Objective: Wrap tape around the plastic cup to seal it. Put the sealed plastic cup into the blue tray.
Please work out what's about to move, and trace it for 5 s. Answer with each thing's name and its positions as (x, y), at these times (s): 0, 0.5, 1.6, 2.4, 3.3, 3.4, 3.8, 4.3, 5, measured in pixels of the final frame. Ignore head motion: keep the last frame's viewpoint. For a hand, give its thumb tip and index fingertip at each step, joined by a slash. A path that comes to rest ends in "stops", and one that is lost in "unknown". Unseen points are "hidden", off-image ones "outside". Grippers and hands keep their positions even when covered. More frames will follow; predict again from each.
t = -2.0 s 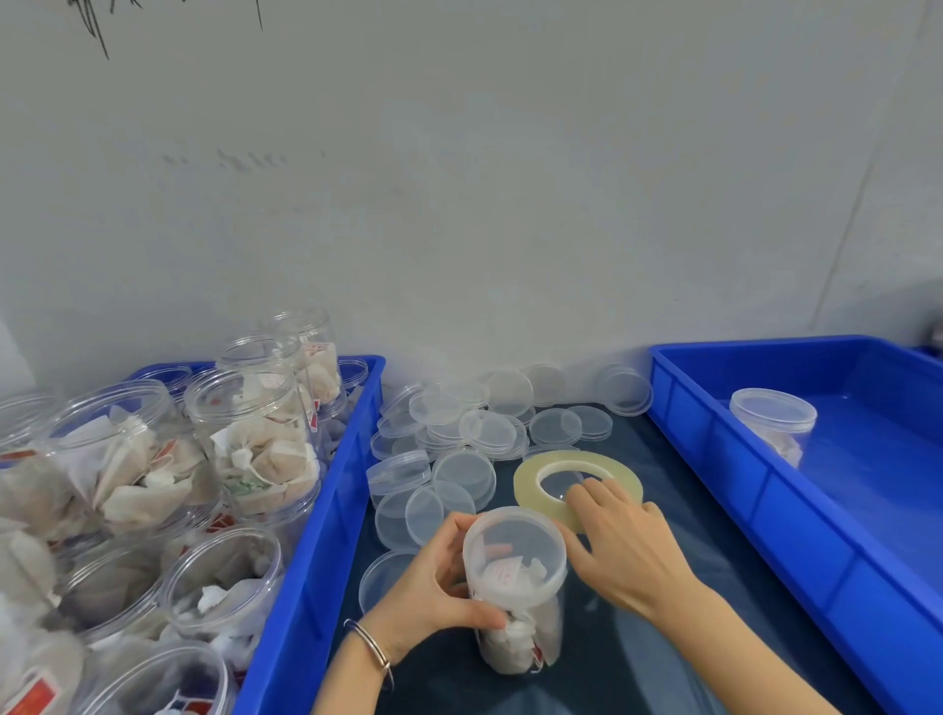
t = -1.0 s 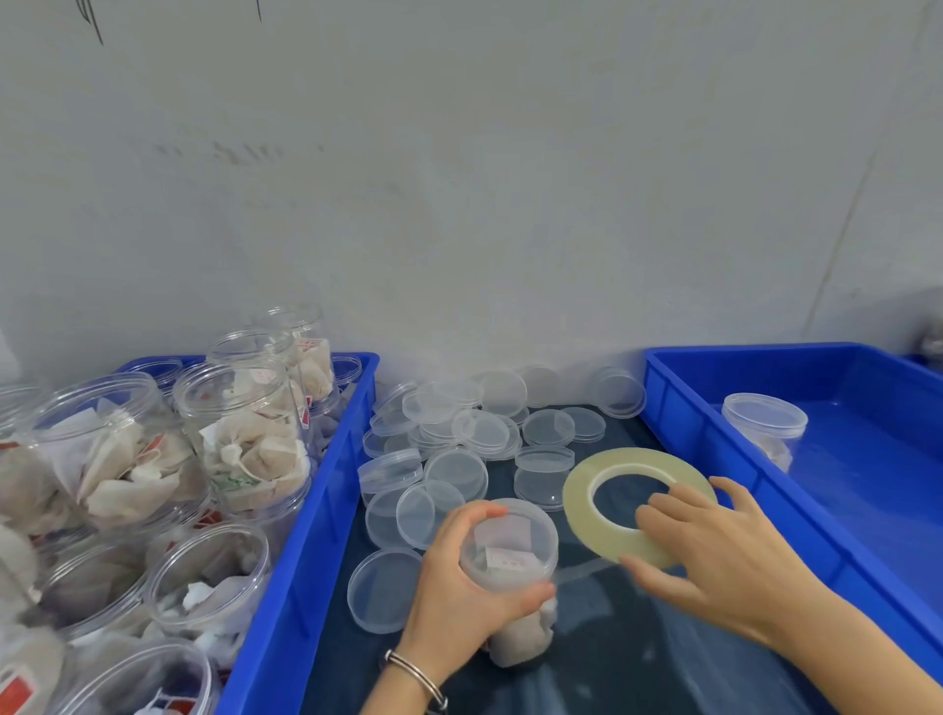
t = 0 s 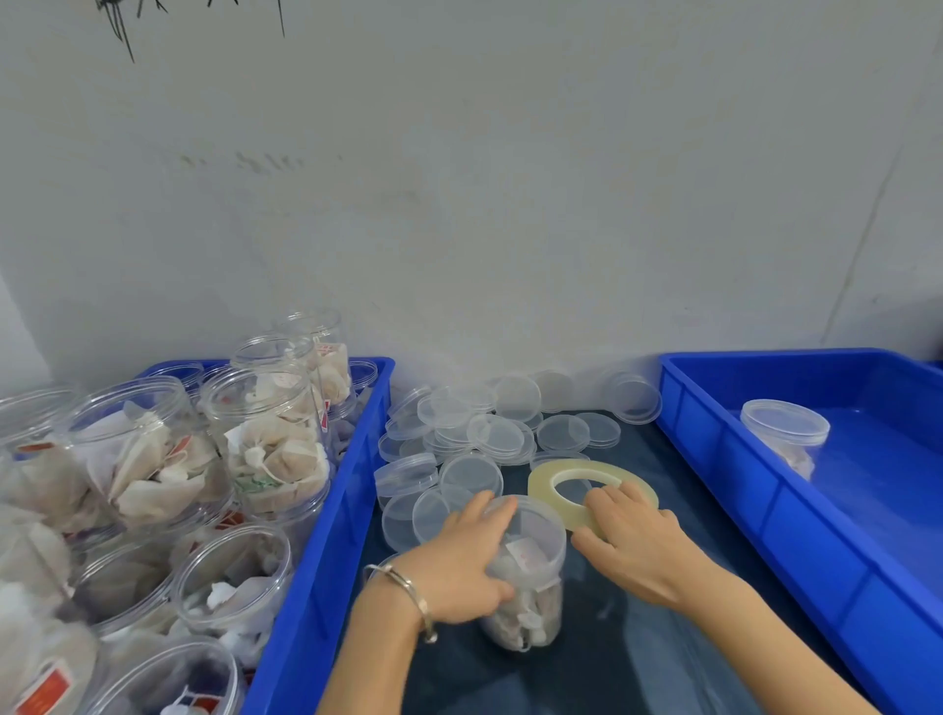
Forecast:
roll of clear yellowish tape: (592, 494) (605, 494) (674, 534) (634, 590) stops
lidded clear plastic cup of packets: (520, 575) (522, 572) (548, 539) (556, 524) (832, 470) (797, 447) (759, 422) stops
clear plastic cup of packets: (268, 441) (268, 441) (268, 441) (268, 441) (268, 441) (268, 441) (268, 441) (268, 441) (302, 422)
left hand: (524, 589)/(520, 494) (571, 534)/(551, 496) (583, 514)/(583, 480) (589, 498)/(590, 485) unknown
right hand: (572, 515)/(603, 534) (583, 525)/(603, 523) (597, 521)/(623, 545) (547, 573)/(579, 468) (808, 492)/(835, 507) (793, 497)/(807, 500) (822, 464)/(833, 428) (406, 479)/(407, 436) (298, 456)/(348, 411)

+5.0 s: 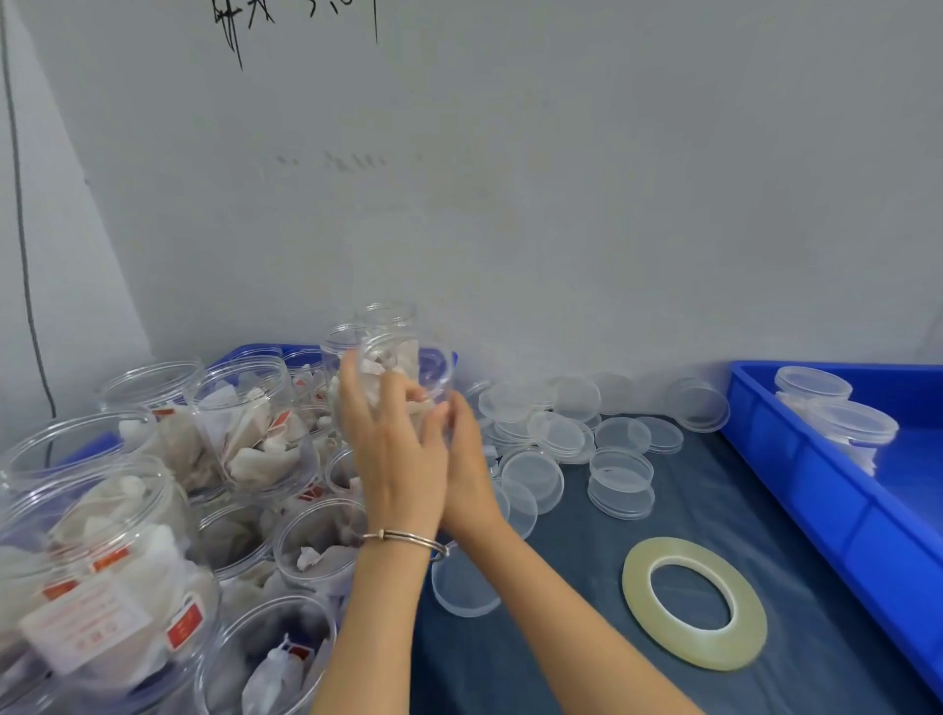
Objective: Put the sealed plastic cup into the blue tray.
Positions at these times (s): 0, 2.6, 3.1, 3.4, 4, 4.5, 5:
roll of clear yellowish tape: (694, 601) (694, 601) (694, 601) (694, 601) (694, 601) (694, 601) (724, 584)
clear plastic cup of packets: (390, 405) hidden hidden hidden (625, 565) (631, 564) (631, 555)
round translucent plastic lid: (469, 581) (620, 537) (623, 520) (621, 506) (624, 520) stops
right hand: (390, 436)/(428, 398) (575, 542)/(601, 511) (592, 520)/(571, 482) (563, 515)/(605, 507) (588, 510)/(578, 491) (582, 520)/(573, 470) (692, 629)/(699, 604)

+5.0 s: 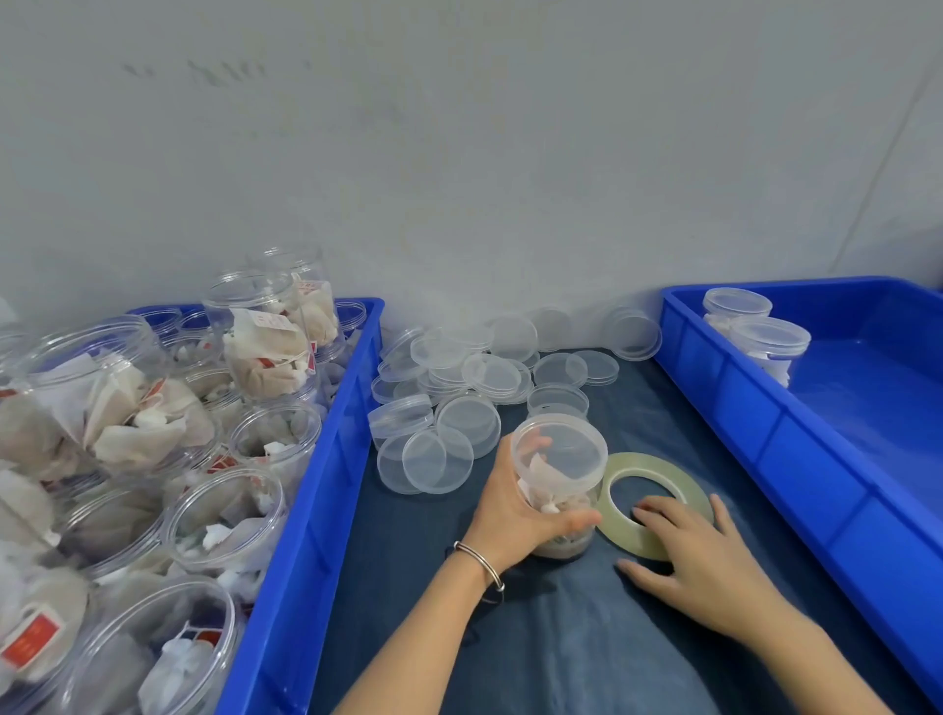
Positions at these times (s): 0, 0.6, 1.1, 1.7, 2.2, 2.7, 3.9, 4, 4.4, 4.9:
roll of clear yellowish tape: (651, 504) (699, 503) (686, 526) (702, 522) (697, 514) (689, 517) (697, 522) (696, 524) (698, 529) (750, 496)
clear plastic cup of packets: (558, 489) (582, 495) stops
round translucent plastic lid: (558, 451) (581, 457) stops
left hand: (595, 525)/(549, 449) (656, 474)/(630, 413) (645, 498)/(641, 465) (614, 483)/(626, 501) (635, 500)/(634, 467) (621, 495)/(616, 482) (657, 524)/(625, 496) (640, 511)/(635, 493) (663, 531)/(646, 509) (540, 496)/(530, 505)
right hand: (622, 549)/(630, 524) (724, 532)/(711, 548) (659, 565)/(665, 548) (666, 523)/(675, 522) (662, 517)/(655, 522) (661, 532)/(659, 539) (661, 560)/(674, 550) (662, 561)/(668, 547) (666, 565)/(680, 564) (699, 504)/(680, 433)

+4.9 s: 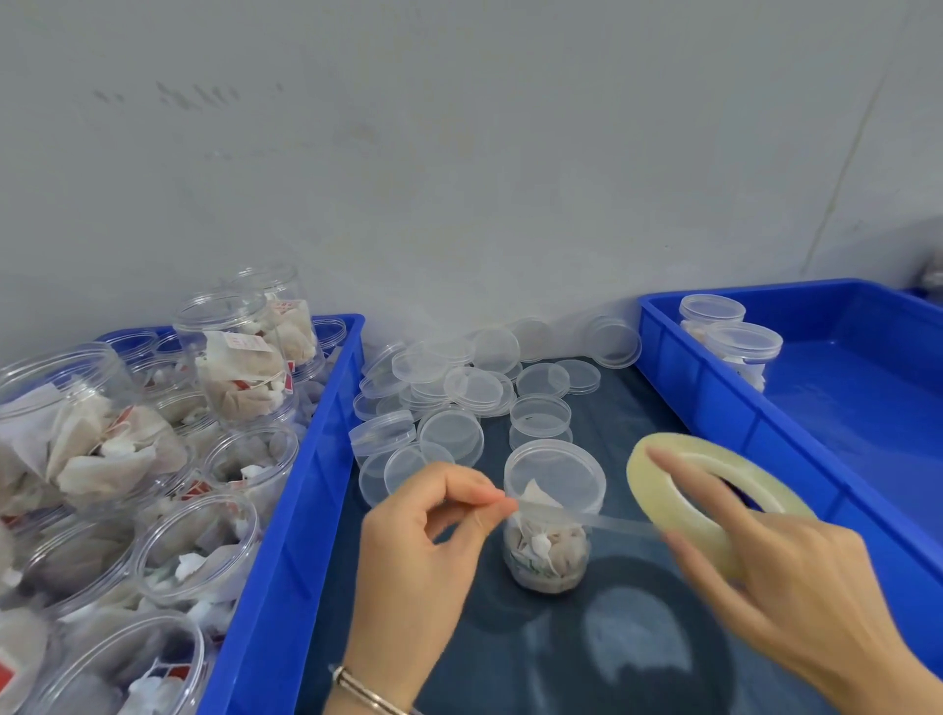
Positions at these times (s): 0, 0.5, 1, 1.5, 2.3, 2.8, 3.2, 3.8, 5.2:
roll of clear yellowish tape: (719, 504) (707, 506) (698, 498) (683, 495) (660, 494) (643, 557) (695, 471) (617, 422) (625, 466)
clear plastic cup of packets: (550, 519) (550, 519) (550, 519) (553, 517) (554, 512) (529, 520) (528, 524) (518, 533) (522, 554)
round translucent plastic lid: (554, 478) (554, 478) (554, 478) (555, 479) (556, 476) (531, 482) (530, 484) (515, 494) (523, 510)
left hand: (515, 511)/(505, 522) (510, 540)/(503, 556) (507, 523)/(498, 537) (513, 513)/(505, 517) (616, 564)/(555, 479) (556, 562)/(524, 464) (550, 566)/(511, 453) (525, 578)/(496, 472) (583, 567)/(566, 474)
right hand: (670, 514)/(651, 443) (640, 510)/(614, 471) (629, 492)/(607, 465) (622, 489)/(598, 459) (604, 512)/(594, 424) (640, 617)/(611, 547) (684, 527)/(732, 527) (596, 456)/(634, 457) (606, 514)/(647, 492)

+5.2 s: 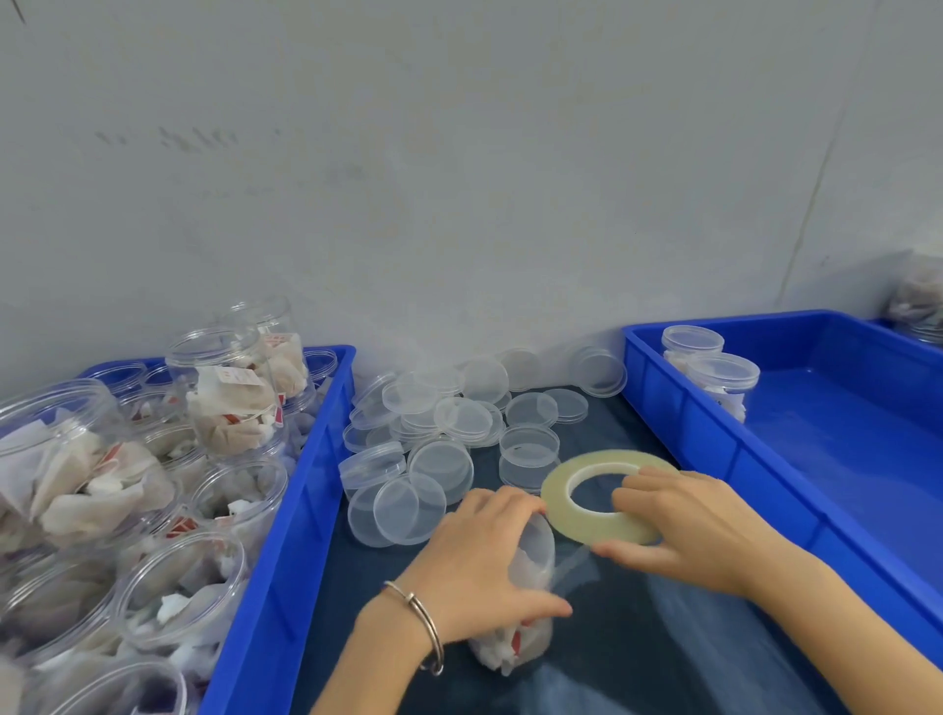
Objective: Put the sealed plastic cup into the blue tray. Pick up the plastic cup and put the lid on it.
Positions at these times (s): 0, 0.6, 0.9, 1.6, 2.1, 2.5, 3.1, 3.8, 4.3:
roll of clear yellowish tape: (611, 498) (586, 477) (563, 473) (570, 478) (575, 471) (616, 493) (654, 585) (602, 565) (602, 565)
clear plastic cup of packets: (510, 590) (498, 559) (486, 552) (484, 546) (484, 544) (497, 523) (478, 490) (671, 411) (793, 410)
round translucent plastic lid: (510, 545) (497, 520) (482, 512) (481, 512) (482, 510) (493, 488) (469, 449) (659, 394) (801, 386)
left hand: (572, 602)/(554, 507) (531, 566)/(527, 461) (485, 568)/(519, 487) (550, 541)/(530, 506) (544, 543)/(528, 509) (544, 501)/(535, 469) (519, 443)/(503, 424) (713, 412)/(712, 349) (839, 543)/(809, 462)
right hand: (594, 547)/(633, 523) (558, 499)/(594, 506) (546, 501)/(575, 505) (541, 509)/(571, 510) (538, 508)/(572, 509) (553, 518)/(598, 550) (586, 576)/(624, 636) (655, 418)/(677, 353) (744, 424)/(815, 423)

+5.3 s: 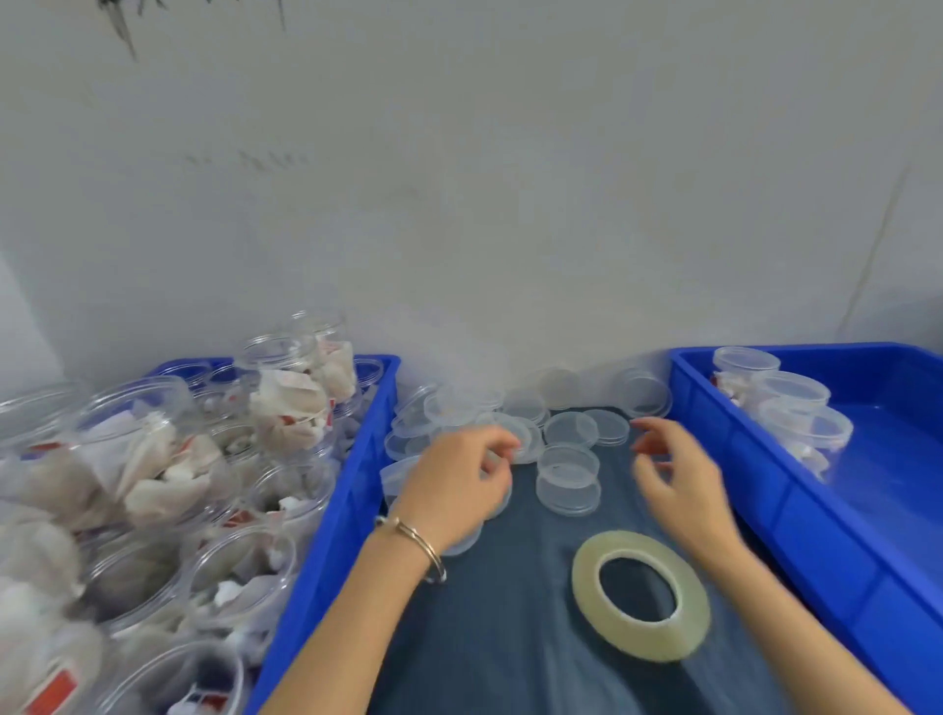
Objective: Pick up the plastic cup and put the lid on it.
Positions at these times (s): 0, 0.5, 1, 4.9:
clear plastic cup of packets: (286, 395) (286, 395) (285, 388) (566, 572)
round translucent plastic lid: (451, 523) (451, 523) (451, 523) (564, 530)
left hand: (504, 453)/(524, 437) (308, 398)/(242, 326) (316, 389)/(296, 386) (608, 619)/(559, 531)
right hand: (640, 466)/(630, 430) (377, 479)/(385, 435) (379, 491)/(392, 446) (615, 526)/(603, 491)

